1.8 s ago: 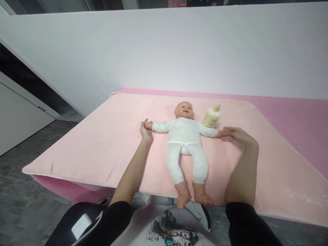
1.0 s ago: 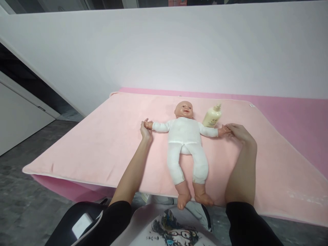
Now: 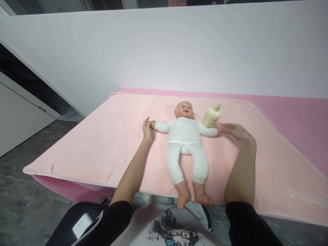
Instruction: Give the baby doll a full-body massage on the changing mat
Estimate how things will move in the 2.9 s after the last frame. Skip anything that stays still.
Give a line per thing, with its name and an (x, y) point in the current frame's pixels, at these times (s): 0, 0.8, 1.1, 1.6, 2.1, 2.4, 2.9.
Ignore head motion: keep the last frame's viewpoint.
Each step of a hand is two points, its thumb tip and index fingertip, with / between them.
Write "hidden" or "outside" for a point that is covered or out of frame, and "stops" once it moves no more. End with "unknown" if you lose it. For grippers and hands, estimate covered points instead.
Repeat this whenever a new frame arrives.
right hand: (222, 129)/(222, 126) (224, 124)/(224, 125) (230, 123)/(226, 122) (228, 122)/(223, 122) (222, 123)/(223, 123) (223, 124)/(223, 121) (229, 122)/(225, 120)

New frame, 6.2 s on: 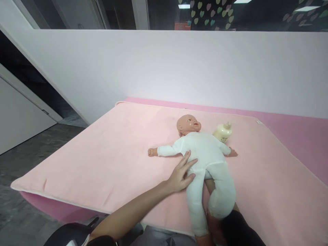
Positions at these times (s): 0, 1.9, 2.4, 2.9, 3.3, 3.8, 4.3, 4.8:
baby doll with white cloth body: (204, 159) hidden (217, 179) (195, 163) (194, 162) (189, 158) (190, 158) (194, 159)
left hand: (194, 176)/(197, 160) (197, 177)/(204, 168) (203, 183)/(216, 186) unknown

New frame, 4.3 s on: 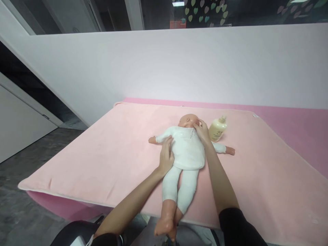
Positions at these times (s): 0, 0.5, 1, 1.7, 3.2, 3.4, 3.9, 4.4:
left hand: (173, 151)/(174, 139) (189, 167)/(185, 143) (191, 163)/(187, 147) (186, 158)/(188, 149) (184, 147)/(188, 145) (184, 146)/(186, 148) (185, 145)/(186, 147) unknown
right hand: (194, 122)/(197, 118) (198, 140)/(192, 127) (198, 165)/(195, 157) (197, 163)/(196, 159) (197, 152)/(196, 151) (198, 146)/(194, 143) (195, 145)/(193, 143) (195, 143)/(192, 140)

